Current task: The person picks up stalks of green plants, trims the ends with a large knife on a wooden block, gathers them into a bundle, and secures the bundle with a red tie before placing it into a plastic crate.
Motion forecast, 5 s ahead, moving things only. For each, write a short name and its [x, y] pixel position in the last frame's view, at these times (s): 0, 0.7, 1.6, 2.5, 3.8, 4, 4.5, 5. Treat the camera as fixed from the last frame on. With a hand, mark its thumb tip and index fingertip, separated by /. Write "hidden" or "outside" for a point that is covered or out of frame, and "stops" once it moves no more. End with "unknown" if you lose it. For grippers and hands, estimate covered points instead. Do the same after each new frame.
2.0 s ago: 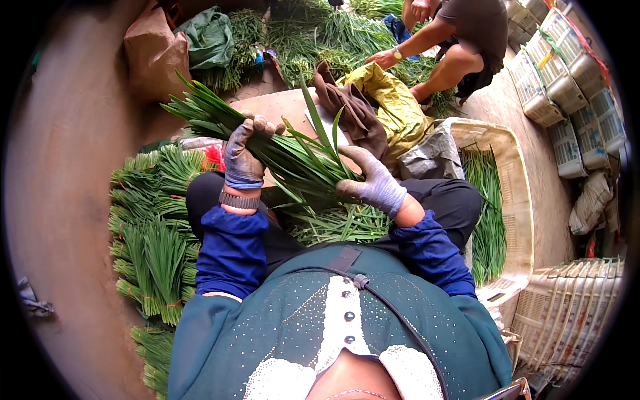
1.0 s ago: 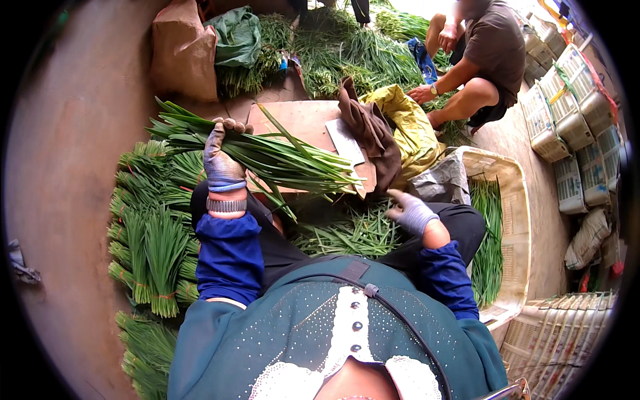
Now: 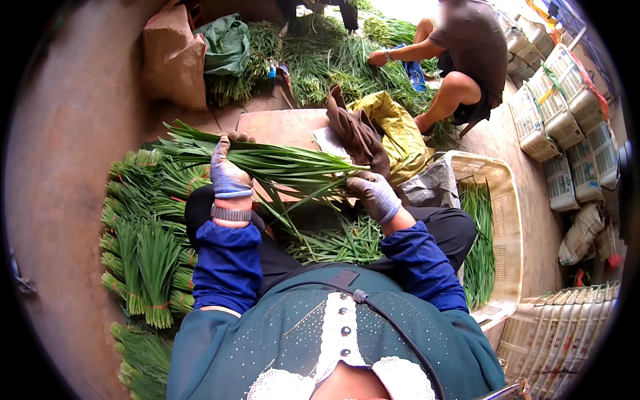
bunch of green stalks: [268, 160] [255, 151] [247, 156] [367, 134] [286, 156] [286, 161] [292, 164] [304, 170]
left hand: [225, 137]/[229, 138] [193, 146]/[197, 142] [202, 140]/[209, 140] [382, 164]/[371, 131] [248, 127]/[257, 126] [252, 126]/[261, 127] [267, 132]/[278, 128] [297, 141]/[305, 144]
right hand: [350, 180]/[343, 181] [373, 219]/[371, 206] [382, 208]/[385, 205] [347, 159]/[353, 134] [388, 162]/[387, 144] [366, 176]/[362, 145] [345, 192]/[332, 200] [327, 205]/[314, 207]

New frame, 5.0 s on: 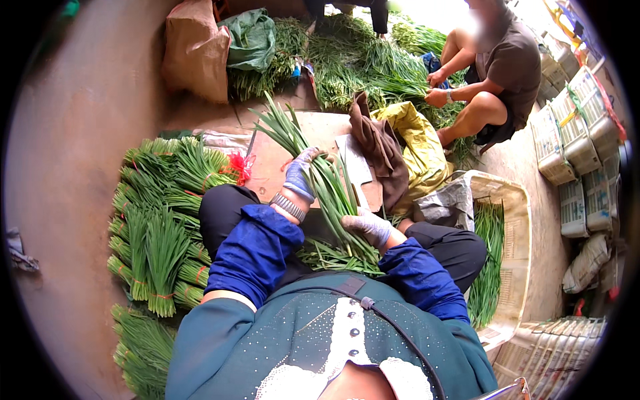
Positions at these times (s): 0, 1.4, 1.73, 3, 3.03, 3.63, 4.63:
bunch of green stalks: [322, 180] [398, 165] [409, 168] [339, 133] [339, 133] [321, 126] [325, 116]
left hand: [317, 149]/[324, 152] [304, 121]/[311, 115] [362, 178]/[361, 163] [334, 149]/[374, 140] [335, 149]/[373, 142] [327, 141]/[351, 138] [345, 145]/[357, 139]
right hand: [342, 218]/[329, 217] [380, 175]/[374, 154] [400, 175]/[385, 172] [371, 186]/[372, 187] [370, 184]/[371, 186] [351, 193]/[348, 187] [358, 185]/[364, 168]

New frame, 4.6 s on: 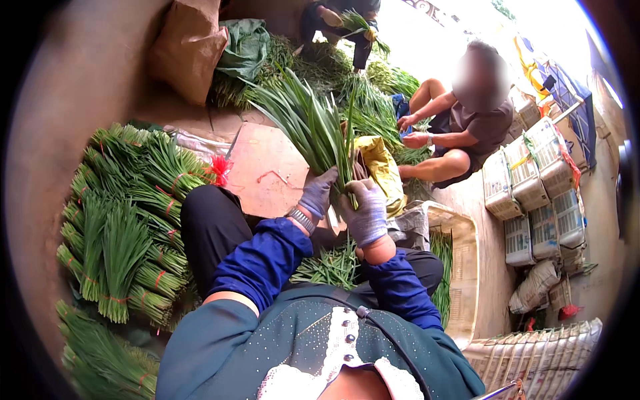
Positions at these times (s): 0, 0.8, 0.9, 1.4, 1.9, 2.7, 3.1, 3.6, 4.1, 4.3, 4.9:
bunch of green stalks: [322, 142] [313, 144] [325, 146] [364, 146] [314, 160] [319, 126] [290, 162] stops
left hand: [337, 171]/[347, 168] [321, 170]/[333, 166] [335, 177]/[352, 169] [341, 194]/[357, 184] [325, 180]/[333, 179] [274, 186]/[273, 170] [265, 187]/[268, 185] [259, 177]/[254, 163] [323, 184]/[334, 167] [344, 189]/[355, 176] [446, 229]/[450, 224]
right hand: [346, 207]/[355, 192] [349, 223]/[368, 183] [332, 218]/[363, 172] [361, 202]/[373, 173] [327, 225]/[347, 186] [300, 179]/[305, 174] [283, 205]/[298, 207] [386, 243]/[384, 241] [371, 214]/[374, 213] [425, 217]/[429, 210] [443, 313]/[445, 311]

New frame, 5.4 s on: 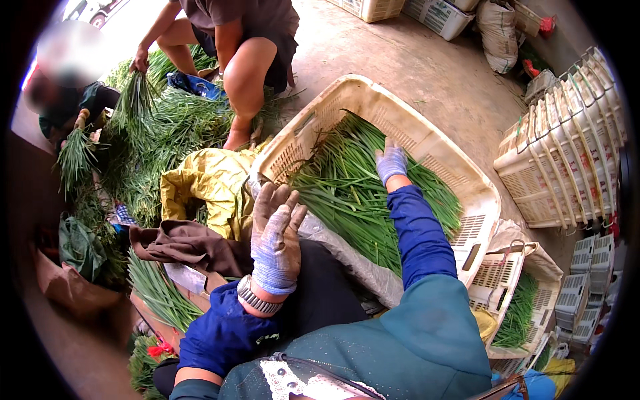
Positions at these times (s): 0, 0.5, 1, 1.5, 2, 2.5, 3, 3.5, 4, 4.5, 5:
bunch of green stalks: hidden [359, 143] [359, 145] [363, 159] [325, 189] [278, 173] [161, 283] [146, 392] [149, 362] [151, 322] [169, 346]
left hand: [281, 211]/[271, 184] [292, 203]/[286, 179] [295, 203]/[294, 179] [351, 181]/[316, 152] [310, 152]/[307, 146] [239, 142]/[231, 127] [87, 293]/[72, 247] [116, 391]/[98, 373] outside outside/[163, 374] [138, 355]/[133, 314]
right hand: [377, 151]/[388, 138] [359, 152]/[372, 140] [359, 153]/[372, 146] [367, 180]/[378, 160] [335, 207]/[335, 180] [411, 185]/[409, 170] [197, 241]/[188, 233] [150, 358]/[152, 346] [194, 387]/[187, 381] [186, 356]/[166, 331] [218, 361]/[206, 353]

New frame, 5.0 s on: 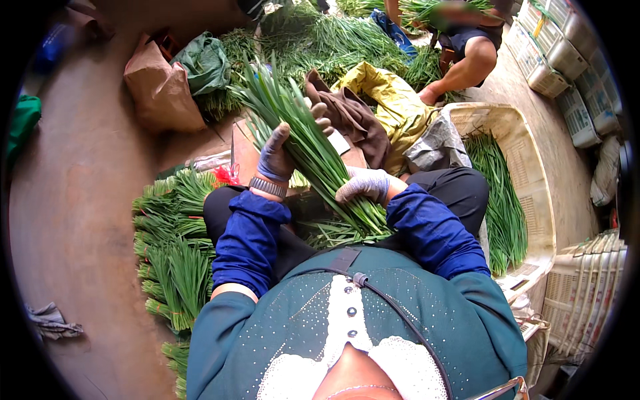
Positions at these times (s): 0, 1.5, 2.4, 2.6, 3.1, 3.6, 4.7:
bunch of green stalks: [312, 150] [267, 159] [255, 153] [261, 152] [246, 152] [249, 149] [249, 156]
left hand: [284, 125]/[309, 102] [217, 153]/[214, 146] [204, 161]/[199, 152] [220, 158]/[214, 150] [191, 161]/[190, 153] [197, 160]/[195, 153] [197, 169]/[192, 161]
right hand: [338, 200]/[321, 190] [354, 169]/[341, 153] [333, 167]/[329, 155] [328, 156]/[324, 153] [370, 202]/[368, 186] [340, 147]/[334, 138] [355, 140]/[351, 131]

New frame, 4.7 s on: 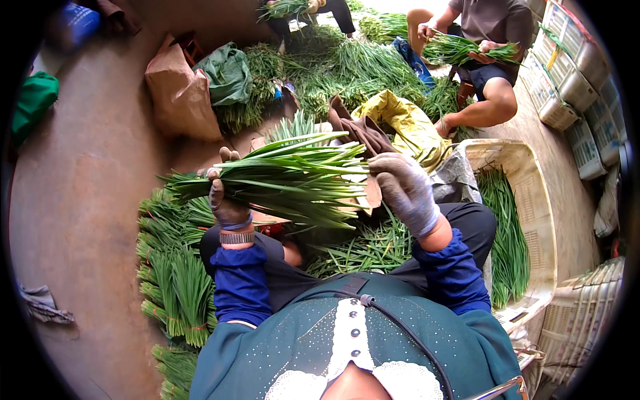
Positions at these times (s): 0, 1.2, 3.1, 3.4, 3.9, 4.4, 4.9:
bunch of green stalks: [275, 180] [263, 185] [262, 170] [266, 182] [256, 169] [261, 166] [255, 176]
left hand: [218, 184]/[214, 176] [207, 193]/[200, 184] [203, 179]/[202, 168] [208, 184]/[205, 176] [200, 178]/[197, 169] [201, 175]/[204, 157] [205, 177]/[202, 170]
right hand: [381, 176]/[378, 166] [388, 190]/[386, 186] [359, 179]/[355, 168] [345, 163]/[336, 157] [377, 199]/[381, 198] [373, 159]/[378, 127] [353, 161]/[352, 161]

